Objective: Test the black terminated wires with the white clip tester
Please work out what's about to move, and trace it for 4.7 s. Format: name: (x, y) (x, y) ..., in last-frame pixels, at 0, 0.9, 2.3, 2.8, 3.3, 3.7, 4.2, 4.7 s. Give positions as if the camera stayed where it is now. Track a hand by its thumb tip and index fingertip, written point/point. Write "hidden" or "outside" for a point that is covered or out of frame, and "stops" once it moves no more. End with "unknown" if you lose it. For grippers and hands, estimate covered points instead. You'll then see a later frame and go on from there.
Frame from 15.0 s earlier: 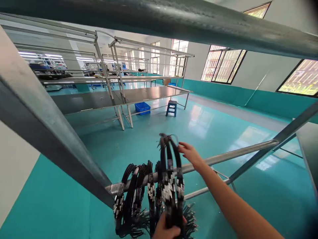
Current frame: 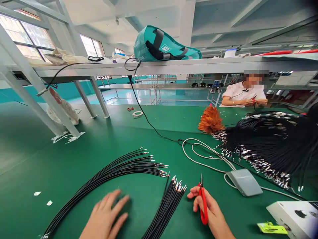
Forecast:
red-handled scissors: (203, 200) (205, 200) (225, 220) (227, 223) (227, 228) (227, 238) outside (222, 229)
single black terminated wire: hidden (169, 187) (183, 231) (188, 230) outside outside outside outside
left hand: (124, 216)/(131, 200) (171, 191)/(167, 193) (185, 233)/outside (190, 234)/(201, 234) outside outside outside outside
right hand: (200, 195)/(191, 192) (197, 193)/(194, 197) (205, 221)/(210, 218) (205, 221)/(210, 218) (204, 229)/(211, 227) outside outside (200, 237)/(206, 228)

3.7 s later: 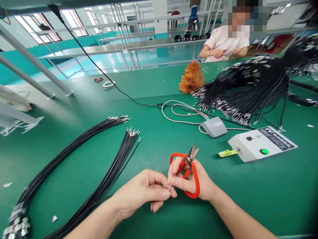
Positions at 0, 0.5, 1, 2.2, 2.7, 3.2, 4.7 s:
red-handled scissors: (188, 170) (186, 174) (185, 165) (189, 166) (187, 183) (187, 174) (189, 169)
single black terminated wire: (168, 189) (167, 191) (160, 183) (157, 183) (165, 202) (159, 199) (162, 187)
left hand: (177, 194)/(173, 196) (179, 198)/(170, 196) (170, 186)/(168, 184) (166, 180)/(168, 187) (172, 207)/(165, 204) (166, 187)/(170, 198) (168, 187)/(171, 192)
right hand: (169, 185)/(174, 176) (168, 188)/(173, 180) (167, 176)/(173, 168) (169, 179)/(176, 172) (169, 206)/(174, 195) (170, 191)/(175, 182) (170, 185)/(177, 177)

